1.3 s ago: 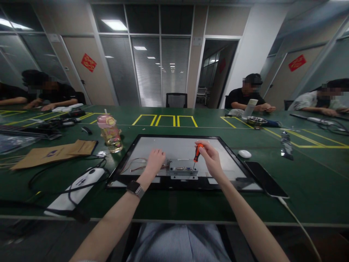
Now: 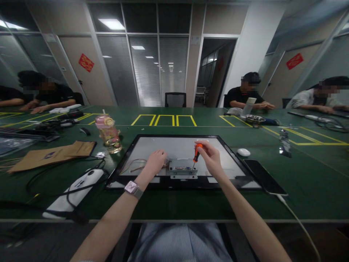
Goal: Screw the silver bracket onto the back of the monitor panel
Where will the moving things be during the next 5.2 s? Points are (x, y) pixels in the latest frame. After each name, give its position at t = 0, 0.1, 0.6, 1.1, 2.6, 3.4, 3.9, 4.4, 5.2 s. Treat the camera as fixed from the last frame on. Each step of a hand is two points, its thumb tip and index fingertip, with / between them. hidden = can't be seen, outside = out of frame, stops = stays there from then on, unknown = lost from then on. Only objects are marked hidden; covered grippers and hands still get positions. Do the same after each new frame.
left hand: (163, 157)/(167, 156) (166, 155)/(169, 154) (173, 171)/(174, 158) stops

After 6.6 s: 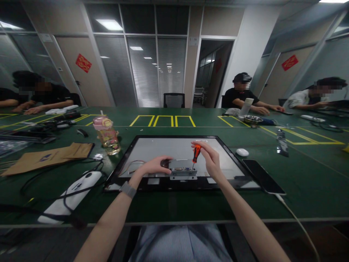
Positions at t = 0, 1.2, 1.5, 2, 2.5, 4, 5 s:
orange and black screwdriver: (196, 156) (195, 156) (198, 156) (195, 156) (195, 156) (195, 155) (187, 158)
right hand: (201, 149)/(194, 144) (195, 151)/(194, 144) (197, 149)/(197, 148) (200, 147)/(196, 145) (199, 148)/(195, 144) (197, 150)/(194, 143) (192, 153)/(193, 148)

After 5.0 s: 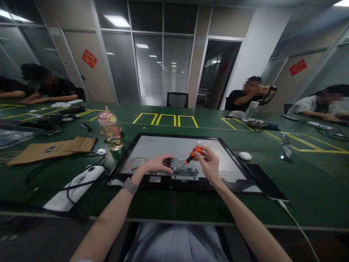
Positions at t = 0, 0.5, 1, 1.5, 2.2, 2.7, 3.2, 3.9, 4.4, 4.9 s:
right hand: (195, 153)/(196, 148) (195, 155)/(195, 149) (195, 154)/(191, 153) (193, 152)/(189, 149) (196, 152)/(189, 150) (195, 153)/(190, 150) stops

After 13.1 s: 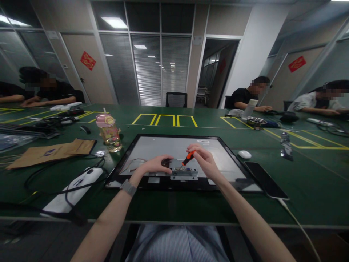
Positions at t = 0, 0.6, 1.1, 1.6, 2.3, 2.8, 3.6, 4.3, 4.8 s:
right hand: (194, 153)/(189, 153) (194, 154)/(188, 150) (195, 151)/(189, 146) (195, 152)/(190, 145) (194, 154)/(189, 144) (193, 155)/(189, 143) (192, 154)/(189, 150) (196, 152)/(191, 148) (197, 150)/(192, 148)

